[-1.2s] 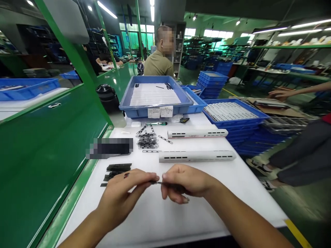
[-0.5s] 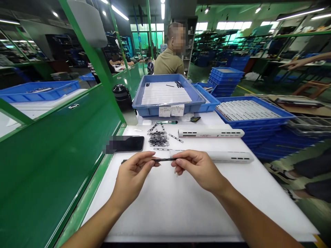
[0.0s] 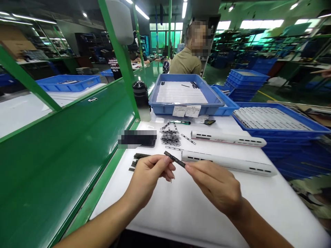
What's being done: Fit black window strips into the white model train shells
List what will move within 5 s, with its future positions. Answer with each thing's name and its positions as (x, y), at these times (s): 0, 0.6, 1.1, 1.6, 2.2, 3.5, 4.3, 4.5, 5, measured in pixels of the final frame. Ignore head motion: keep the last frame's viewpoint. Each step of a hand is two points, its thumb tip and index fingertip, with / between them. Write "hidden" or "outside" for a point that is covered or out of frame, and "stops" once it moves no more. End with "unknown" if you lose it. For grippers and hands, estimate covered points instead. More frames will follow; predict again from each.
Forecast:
black window strip: (176, 160) (172, 168) (178, 174) (178, 176) (175, 175) (173, 174) (175, 176) (173, 174) (184, 186)
left hand: (170, 156)/(174, 168) (168, 157)/(174, 164) (177, 168)/(182, 168) (174, 169)/(179, 170) (173, 164)/(170, 179) (174, 166)/(166, 182) (168, 158)/(164, 176) (163, 155)/(160, 173) (178, 173)/(172, 189)
right hand: (194, 174)/(186, 169) (180, 185)/(179, 171) (179, 178)/(178, 191) (181, 182)/(178, 192) (179, 183)/(181, 190) (177, 182)/(182, 196) (179, 184)/(180, 197) (179, 181)/(181, 194) (183, 179)/(182, 197)

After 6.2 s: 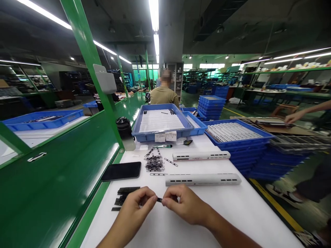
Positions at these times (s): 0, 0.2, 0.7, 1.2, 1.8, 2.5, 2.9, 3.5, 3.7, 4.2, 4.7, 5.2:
black window strip: (160, 200) (160, 198) (159, 198) (157, 195) (157, 185) (170, 212) (177, 221) (197, 203) (196, 204) (186, 213) (176, 206) (177, 204)
white model train shell with red stripe: (203, 180) (203, 180) (203, 180) (203, 180) (203, 180) (203, 180) (203, 180) (203, 180) (202, 181) (195, 193) (192, 195) (192, 194)
left hand: (158, 195)/(156, 205) (157, 195)/(158, 199) (149, 198)/(155, 200) (142, 199)/(146, 198) (147, 185)/(146, 192) (148, 216)/(152, 217) (155, 221)/(161, 226) (174, 192)/(170, 172) (175, 184)/(174, 177) (163, 200)/(169, 194) (161, 202)/(169, 194) (166, 207)/(169, 194)
right hand: (164, 202)/(166, 209) (164, 200)/(166, 207) (165, 202)/(163, 201) (168, 195)/(167, 193) (170, 181)/(170, 188) (189, 212)/(183, 211) (196, 222)/(192, 222) (209, 209)/(209, 213) (208, 209)/(208, 212) (198, 215)/(201, 224) (185, 201)/(192, 210) (183, 200)/(188, 208)

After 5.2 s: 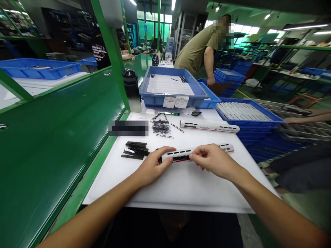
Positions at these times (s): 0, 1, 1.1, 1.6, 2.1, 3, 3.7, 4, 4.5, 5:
black window strip: (183, 158) (177, 154) (178, 156) (181, 168) (180, 167) (179, 167) hidden hidden hidden hidden
white model train shell with red stripe: (198, 153) (197, 168) (197, 171) (199, 190) (201, 194) (200, 193) (200, 166) (181, 182) (186, 163) (190, 163)
left hand: (173, 158)/(176, 150) (177, 151)/(174, 152) (181, 155)/(178, 153) (185, 162)/(185, 162) (183, 161)/(185, 163) (183, 162)/(181, 162) (181, 206)/(179, 176) (171, 164)/(188, 173) (165, 175)/(172, 168) (147, 160)/(151, 161)
right hand: (190, 155)/(192, 162) (187, 161)/(182, 155) (187, 165)/(182, 159) (189, 183)/(180, 161) (186, 182)/(178, 160) (187, 180)/(178, 162) (197, 178)/(179, 177) (185, 208)/(168, 210) (188, 167)/(170, 164) (173, 151)/(171, 145)

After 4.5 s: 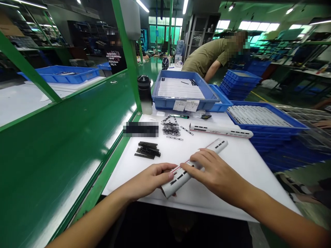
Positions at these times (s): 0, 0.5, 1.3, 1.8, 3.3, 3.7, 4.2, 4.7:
white model train shell with red stripe: (197, 166) (206, 166) stops
black slotted window frame strip: (175, 138) (175, 138) (162, 158) (164, 156) (158, 148) stops
dark tinted window strip: hidden hidden hidden (148, 145) (160, 150) stops
left hand: (177, 176)/(182, 170) (159, 160)/(163, 162) (159, 156)/(159, 159) (159, 157)/(162, 157) (154, 151)/(159, 148) stops
right hand: (198, 170)/(181, 166) (183, 153)/(181, 148) (168, 154)/(173, 160) (153, 144)/(154, 145) (170, 146)/(168, 146) (169, 146)/(169, 145) (169, 147)/(169, 146) (169, 146)/(173, 144)

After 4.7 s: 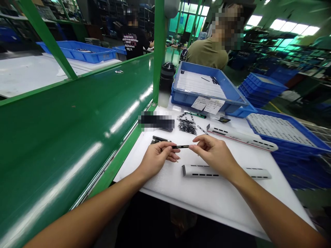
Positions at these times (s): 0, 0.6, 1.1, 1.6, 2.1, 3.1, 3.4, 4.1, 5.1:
black slotted window frame strip: (182, 147) (225, 210) (214, 203) (208, 200) (204, 201) (201, 203) (202, 207) (203, 214) (205, 219)
dark tinted window strip: (181, 147) (225, 210) (214, 203) (208, 200) (204, 201) (201, 203) (202, 207) (203, 214) (205, 219)
left hand: (176, 146)/(177, 146) (193, 187)/(221, 197) (215, 202)/(227, 201) (207, 191)/(216, 195) (209, 194)/(202, 204) (216, 209)/(202, 224) (211, 203)/(199, 222) (207, 201)/(188, 215) (210, 208)/(191, 219)
right hand: (191, 145)/(193, 143) (218, 192)/(214, 216) (210, 210)/(212, 222) (207, 205)/(204, 210) (206, 210)/(208, 221) (205, 219)/(204, 235) (206, 220)/(209, 239) (204, 224)/(209, 243) (204, 221)/(208, 238)

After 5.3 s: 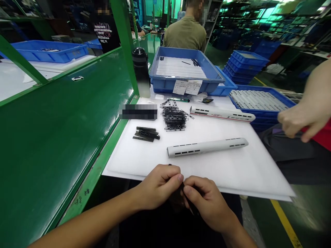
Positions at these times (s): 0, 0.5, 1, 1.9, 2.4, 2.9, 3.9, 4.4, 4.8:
white model train shell with red stripe: (207, 147) (207, 147) (207, 147) (211, 155) (210, 156) (210, 156) (209, 156) stops
black slotted window frame strip: (185, 191) (183, 183) (193, 199) (210, 177) (202, 163) (205, 160) (189, 157) (188, 156) (186, 157)
dark tinted window strip: (185, 191) (183, 183) (193, 199) (210, 177) (202, 163) (205, 160) (189, 157) (188, 156) (186, 157)
left hand: (184, 174)/(171, 188) (174, 158)/(163, 173) (189, 179)/(180, 194) (171, 162)/(179, 151) (172, 165)/(179, 156) (173, 166)/(178, 157) (174, 166)/(178, 157) (176, 165)/(176, 157) (178, 155)/(176, 158)
right hand: (183, 186)/(185, 201) (187, 186)/(184, 203) (194, 192)/(185, 207) (214, 178)/(209, 174) (204, 166)/(202, 162) (201, 160)/(196, 157) (188, 159)/(188, 157) (190, 157)/(186, 157) (188, 156)/(186, 154)

